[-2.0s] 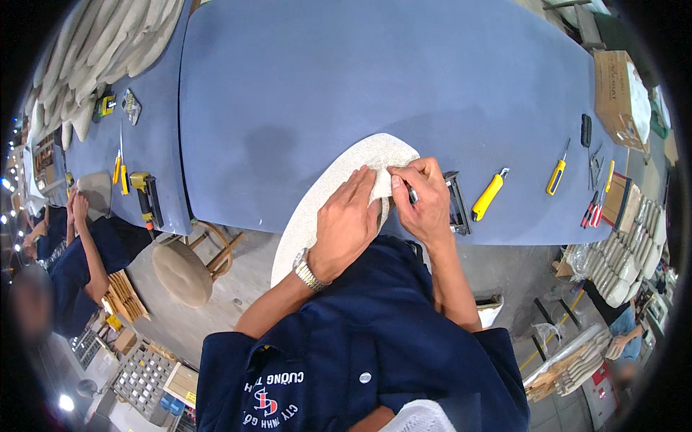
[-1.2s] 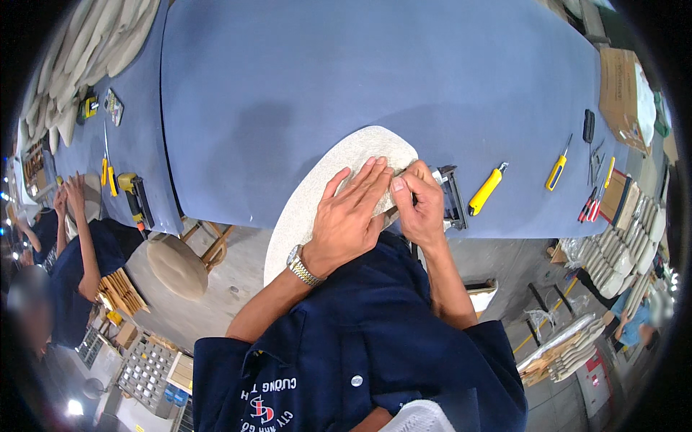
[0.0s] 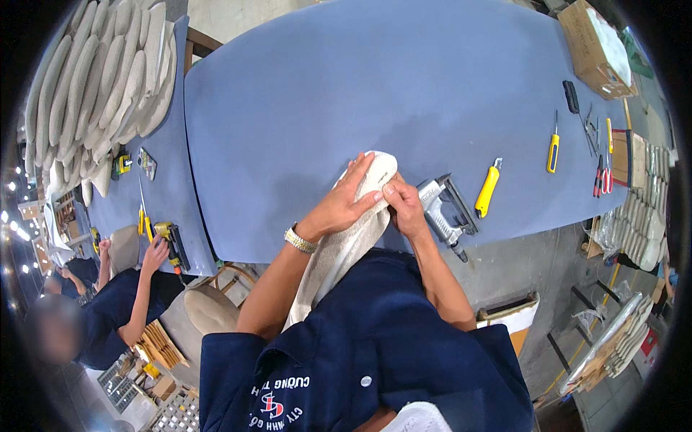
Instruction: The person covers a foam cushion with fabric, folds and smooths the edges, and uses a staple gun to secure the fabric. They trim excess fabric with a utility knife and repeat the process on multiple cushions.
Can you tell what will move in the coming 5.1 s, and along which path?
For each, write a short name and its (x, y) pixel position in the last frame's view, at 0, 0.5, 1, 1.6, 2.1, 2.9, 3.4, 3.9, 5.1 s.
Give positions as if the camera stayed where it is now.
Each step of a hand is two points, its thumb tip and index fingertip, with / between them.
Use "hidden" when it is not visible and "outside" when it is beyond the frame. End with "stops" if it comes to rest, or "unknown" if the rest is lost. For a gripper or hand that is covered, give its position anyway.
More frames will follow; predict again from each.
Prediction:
cream fabric-covered cushion: (339, 240) (341, 209) (333, 220) (334, 211) (336, 195) (336, 193) (339, 220) (362, 240) (345, 208)
silver pneumatic staple gun: (443, 214) (440, 198) (448, 197) (423, 213) (428, 215) (420, 214) (431, 232) (445, 195) (460, 180)
left hand: (379, 189)/(368, 151) (388, 190)/(374, 153) (382, 194)/(369, 155) (381, 195)/(377, 151) (380, 202)/(382, 151) (375, 192)/(374, 145) (386, 206)/(371, 161) (350, 226)/(334, 198) (324, 269)/(294, 240)
right hand: (385, 184)/(377, 192) (423, 203)/(432, 190) (436, 213)/(448, 175) (413, 226)/(413, 183) (414, 222)/(412, 180) (408, 220)/(404, 180) (420, 240)/(425, 204) (427, 175)/(430, 159) (398, 104)/(385, 108)

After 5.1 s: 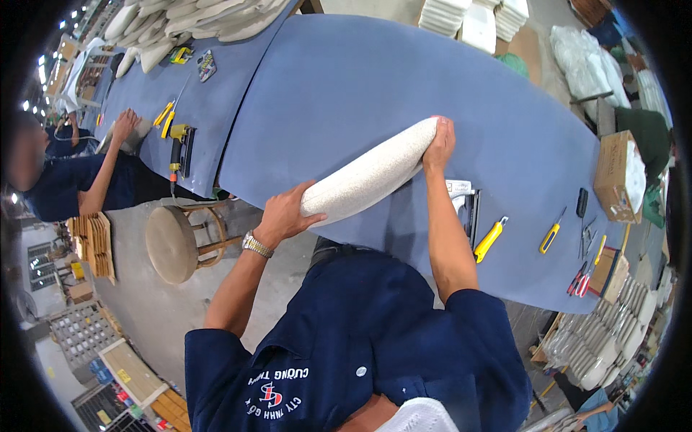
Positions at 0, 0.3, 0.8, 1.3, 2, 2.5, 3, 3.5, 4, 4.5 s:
cream fabric-covered cushion: (370, 175) (386, 171) (374, 178) (356, 196) (352, 205) (357, 190) (357, 206) (365, 212) (369, 210) (373, 217)
silver pneumatic staple gun: (461, 207) (461, 207) (461, 207) (461, 207) (461, 207) (461, 207) (461, 207) (461, 207) (454, 207) (454, 232)
left hand: (325, 218)/(312, 183) (383, 189)/(376, 151) (387, 188)/(384, 143) (294, 238)/(281, 217) (280, 233)/(281, 228) (293, 230)/(292, 224) (356, 165)/(356, 153) (412, 193)/(413, 159) (411, 197)/(407, 163) (411, 206)/(406, 171)
right hand: (443, 121)/(431, 122) (443, 127)/(432, 126) (445, 130)/(430, 126) (457, 123)/(439, 123) (432, 181)/(433, 180) (413, 161)/(408, 179) (416, 177)/(402, 188) (420, 186)/(407, 199) (443, 211)/(464, 199) (440, 235)/(457, 210)

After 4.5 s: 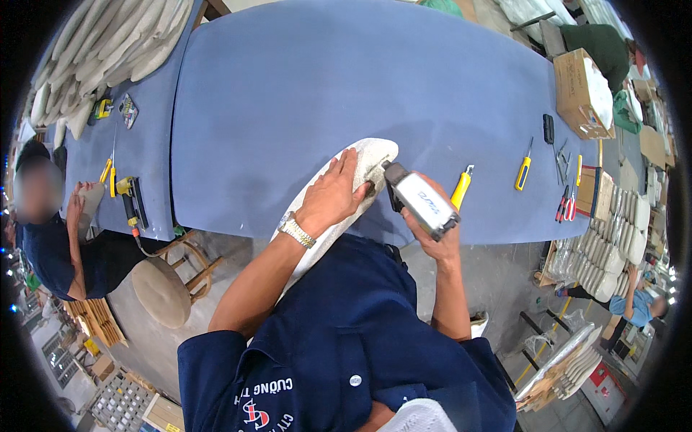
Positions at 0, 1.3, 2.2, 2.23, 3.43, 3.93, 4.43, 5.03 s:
cream fabric-covered cushion: (330, 211) (326, 193) (327, 204) (327, 205) (328, 201) (330, 199) (336, 194) (333, 190)
silver pneumatic staple gun: (422, 201) (411, 211) (400, 214) (401, 216) (393, 225) (387, 210) (387, 220) (380, 225)
left hand: (366, 186)/(350, 150) (363, 192)/(365, 146) (356, 201)/(345, 156) (357, 202)/(346, 157) (348, 205)/(348, 158) (348, 212)/(336, 159) (343, 210)/(331, 165) (342, 209)/(332, 163)
right hand: (406, 212)/(418, 179) (396, 215)/(399, 186) (387, 222)/(392, 190) (388, 224)/(393, 192) (381, 234)/(383, 199) (375, 218)/(379, 186) (374, 226)/(377, 195) (367, 228)/(370, 201)

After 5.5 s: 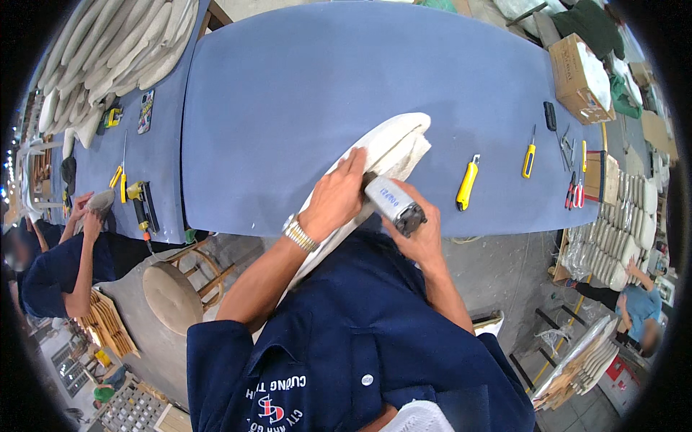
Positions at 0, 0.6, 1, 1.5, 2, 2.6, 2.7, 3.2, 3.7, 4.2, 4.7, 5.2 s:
cream fabric-covered cushion: (351, 189) (373, 177) (374, 176) (381, 176) (381, 175) (383, 180) (381, 182) (391, 177) (383, 175) (363, 184) (372, 177) (352, 181)
silver pneumatic staple gun: (394, 203) (413, 197) (413, 210) (418, 216) (417, 219) (416, 213) (414, 213) (419, 221) (407, 218) (399, 204) (403, 203) (388, 193)
left hand: (354, 189)/(360, 148) (372, 194)/(359, 149) (372, 202)/(362, 156) (377, 205)/(369, 158) (374, 203)/(370, 155) (378, 214)/(361, 167) (373, 213)/(357, 167) (378, 216)/(368, 171) (374, 208)/(365, 163) (340, 203)/(323, 164) (348, 236)/(327, 198) (325, 256)/(321, 257)
right hand: (385, 218)/(390, 182) (402, 206)/(408, 178) (403, 217)/(406, 189) (407, 221)/(409, 194) (406, 230)/(406, 198) (405, 224)/(408, 193) (404, 223)/(407, 193) (408, 228)/(411, 201) (397, 229)/(397, 197) (392, 218)/(386, 188) (396, 213)/(392, 184) (381, 209)/(375, 179)

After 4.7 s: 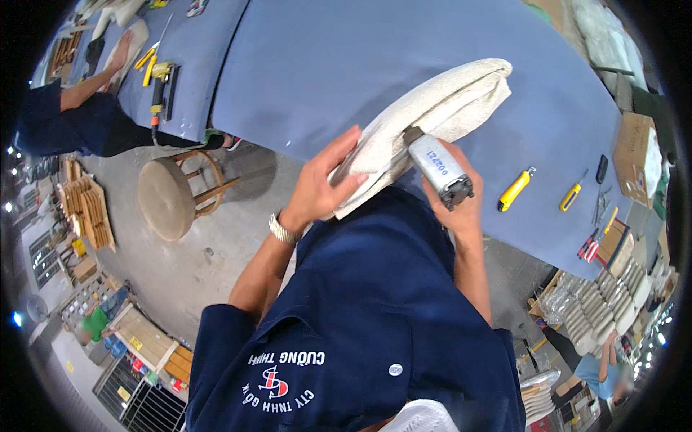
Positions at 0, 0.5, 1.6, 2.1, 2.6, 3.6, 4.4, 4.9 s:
cream fabric-covered cushion: (414, 127) (391, 123) (421, 128) (415, 132) (421, 137) (423, 133) (429, 126) (406, 107)
silver pneumatic staple gun: (438, 167) (425, 151) (430, 189) (421, 198) (430, 206) (421, 205) (398, 212) (404, 185)
left hand: (366, 181)/(357, 132) (332, 195)/(328, 194) (388, 174)/(384, 120) (383, 177)/(382, 126) (388, 180)/(388, 125) (391, 187)/(377, 134) (371, 193)/(361, 142) (376, 179)/(351, 127)
right hand: (427, 175)/(434, 142) (412, 165)/(417, 131) (417, 192)/(424, 161) (409, 202)/(415, 172) (417, 210)/(422, 179) (409, 208)/(416, 179) (391, 219)/(397, 182) (396, 194)/(394, 161)

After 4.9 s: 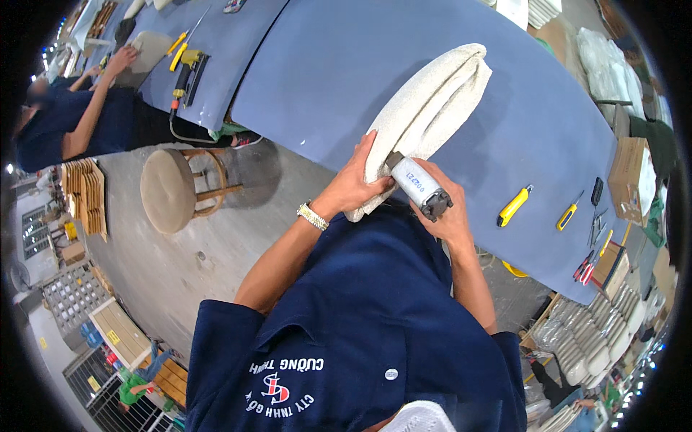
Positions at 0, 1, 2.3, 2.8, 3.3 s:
silver pneumatic staple gun: (419, 186) (421, 212) (399, 210) (400, 214) (395, 223)
left hand: (391, 183)/(371, 133) (387, 196)/(375, 143) (368, 201)/(349, 155) (368, 203)/(351, 155) (362, 206)/(347, 155)
right hand: (411, 194)/(412, 162) (412, 218)/(415, 183) (391, 217)/(394, 186) (391, 219)/(392, 188) (387, 228)/(388, 193)

